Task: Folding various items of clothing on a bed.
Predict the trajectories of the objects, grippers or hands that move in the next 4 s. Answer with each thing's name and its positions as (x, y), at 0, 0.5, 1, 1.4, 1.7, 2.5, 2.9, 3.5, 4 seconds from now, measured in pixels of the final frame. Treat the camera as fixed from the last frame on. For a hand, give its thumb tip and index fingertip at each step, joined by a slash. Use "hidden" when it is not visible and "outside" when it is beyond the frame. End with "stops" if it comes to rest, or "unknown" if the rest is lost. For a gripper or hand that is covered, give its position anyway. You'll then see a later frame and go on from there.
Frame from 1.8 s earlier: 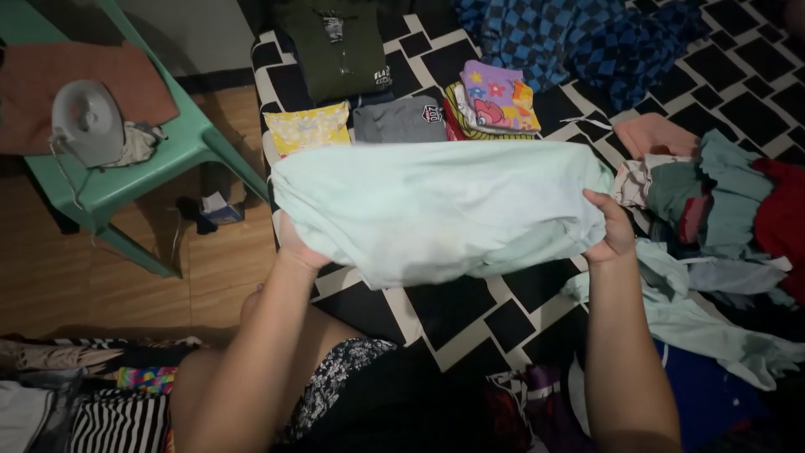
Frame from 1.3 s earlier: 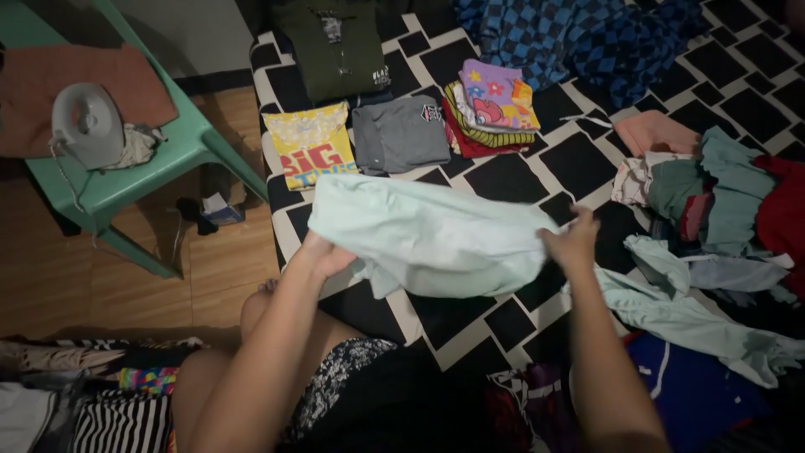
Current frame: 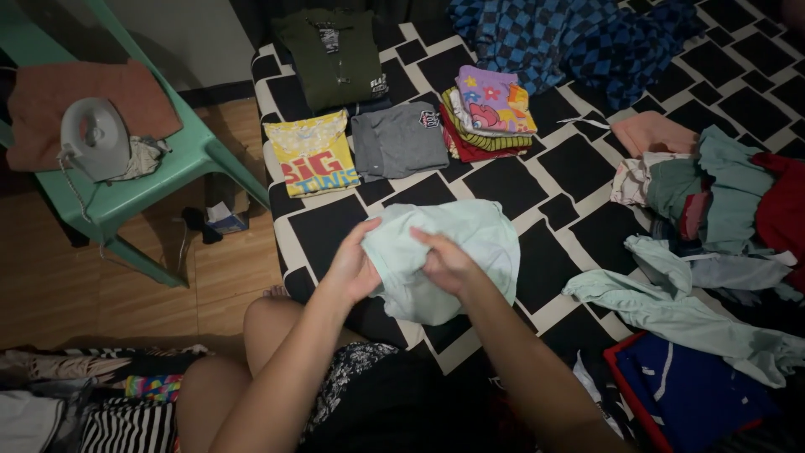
mint green T-shirt: (443, 258) (423, 257) (432, 266) (430, 267) (433, 271) (424, 245) (412, 249) (410, 236) (444, 214)
left hand: (376, 220)/(403, 221) (335, 210)/(328, 205) (404, 210)/(402, 198) (387, 200)/(379, 205) (392, 196)/(393, 204) (374, 184)/(374, 205) (348, 216)/(349, 206) (360, 241)/(355, 248) (314, 177)/(332, 165)
right hand: (414, 227)/(394, 232) (480, 195)/(495, 183) (412, 206)/(423, 186) (409, 236)/(417, 229) (392, 254)/(392, 213) (452, 227)/(467, 191) (465, 261)/(485, 255) (456, 263)/(473, 255) (562, 176)/(573, 169)

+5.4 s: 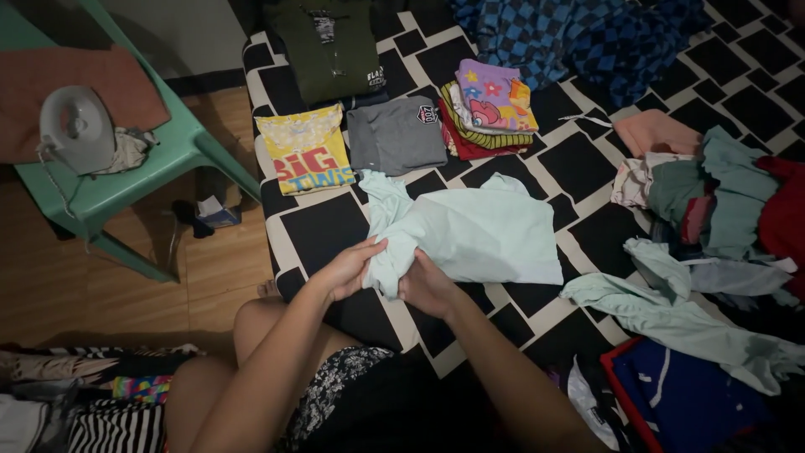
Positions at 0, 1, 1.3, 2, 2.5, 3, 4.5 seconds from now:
mint green T-shirt: (463, 234) (451, 239) (454, 241) (456, 240) (456, 242) (452, 236) (545, 67)
left hand: (384, 241)/(397, 238) (347, 230)/(339, 216) (376, 298)/(378, 278) (367, 293)/(378, 273) (369, 293)/(364, 284) (351, 270)/(353, 263) unknown
right hand: (416, 248)/(390, 249) (374, 360)/(356, 326) (379, 346)/(353, 332) (396, 284)/(397, 280) (413, 290)/(407, 264) (506, 278)/(523, 257) (797, 93)/outside

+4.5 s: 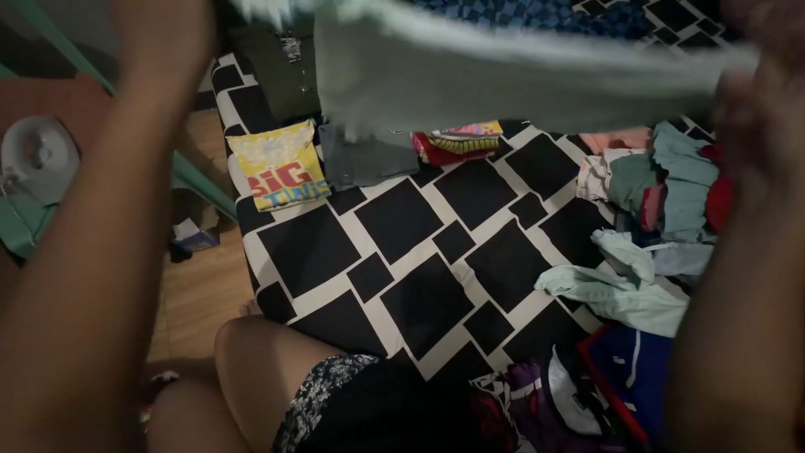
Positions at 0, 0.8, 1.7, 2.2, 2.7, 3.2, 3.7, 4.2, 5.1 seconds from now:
mint green T-shirt: (503, 78) (432, 253) (426, 258) (428, 254) (425, 256) (413, 252) (408, 258) (410, 257) (423, 258)
right hand: (722, 95)/(743, 61) (532, 298)/(543, 283) (536, 198)/(538, 203) (536, 199)/(543, 196) (538, 210)/(545, 205) (378, 150)/(389, 140) (373, 138)/(375, 142) (378, 167)/(388, 161) (511, 215)/(531, 205)

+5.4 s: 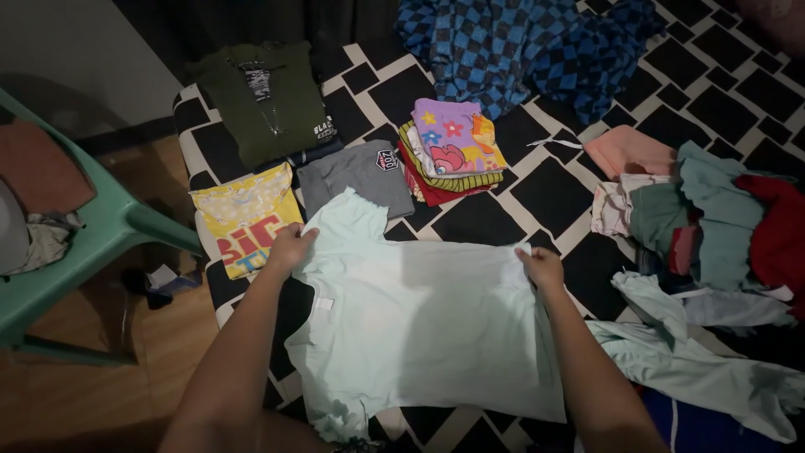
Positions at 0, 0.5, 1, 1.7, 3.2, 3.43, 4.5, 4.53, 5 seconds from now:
mint green T-shirt: (420, 321) (420, 320) (411, 238) (421, 300) (420, 334) (427, 322) stops
left hand: (316, 230)/(310, 235) (312, 227)/(308, 232) (263, 145)/(258, 144) (295, 394)/(296, 374) (312, 395)/(309, 398) (392, 361)/(396, 338) (340, 233)/(333, 228) (342, 235)/(334, 229) (349, 229)/(340, 218)
right hand: (517, 249)/(524, 258) (520, 237)/(526, 242) (570, 170)/(571, 169) (565, 346)/(564, 342) (529, 385)/(548, 356) (430, 354)/(437, 320) (526, 233)/(534, 219) (526, 234)/(532, 218) (426, 324)/(431, 285)

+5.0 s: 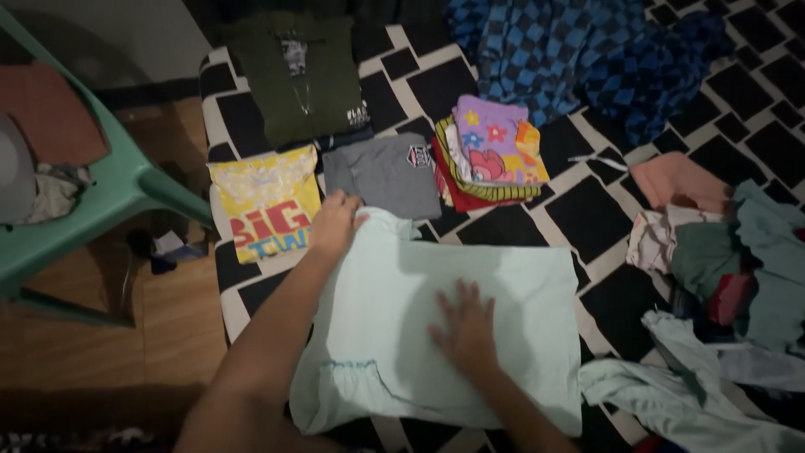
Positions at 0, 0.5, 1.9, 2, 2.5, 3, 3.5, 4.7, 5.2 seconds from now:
mint green T-shirt: (440, 327) (441, 321) (448, 294) (446, 296) (441, 322) (429, 342) (428, 346) (430, 350) (431, 341)
left hand: (367, 217)/(359, 203) (342, 418)/(355, 369) (316, 308)/(312, 298) (321, 298)/(309, 296) (298, 358)/(294, 329) (285, 386)/(279, 338) (285, 372)/(307, 353) (340, 377)/(333, 339) (319, 326)/(329, 317)
right hand: (434, 326)/(445, 287) (530, 424)/(522, 394) (562, 337)/(586, 329) (561, 339)/(584, 330) (559, 385)/(585, 373) (545, 413)/(568, 401) (550, 393)/(565, 382) (454, 366)/(478, 340) (343, 318)/(354, 303)

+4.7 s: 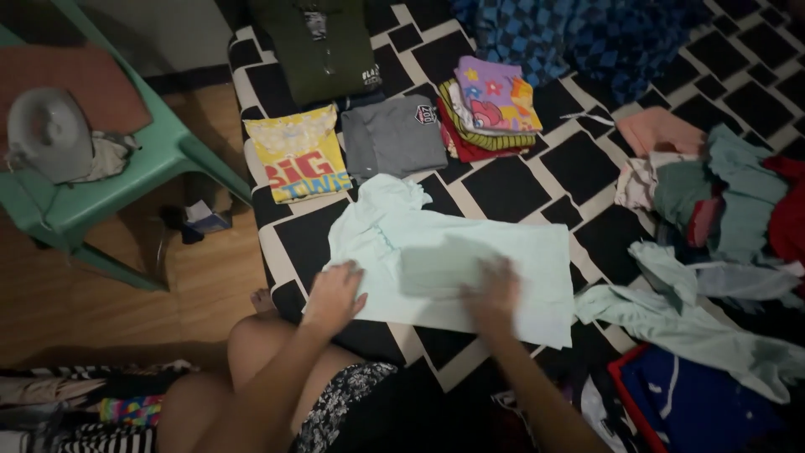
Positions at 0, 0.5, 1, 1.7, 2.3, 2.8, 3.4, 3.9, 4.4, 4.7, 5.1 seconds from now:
mint green T-shirt: (443, 271) (442, 268) (443, 267) (444, 262) (447, 269) (442, 269) (443, 288) stops
left hand: (365, 296)/(358, 265) (344, 259)/(351, 255) (348, 269)/(341, 247) (380, 290)/(374, 257) (374, 202)/(353, 184) (351, 199)/(354, 185) (331, 287)/(342, 274) (373, 269)/(371, 255) (376, 287)/(358, 259) (362, 320)/(356, 295) (355, 321)/(364, 308)
right hand: (464, 285)/(484, 261) (365, 249)/(374, 237) (384, 299)/(372, 291) (395, 305)/(395, 269) (536, 232)/(551, 210) (560, 252)/(563, 242) (560, 320)/(562, 310) (430, 275)/(435, 252) (520, 284)/(544, 262) (428, 309)/(420, 280) (405, 317)/(402, 303)

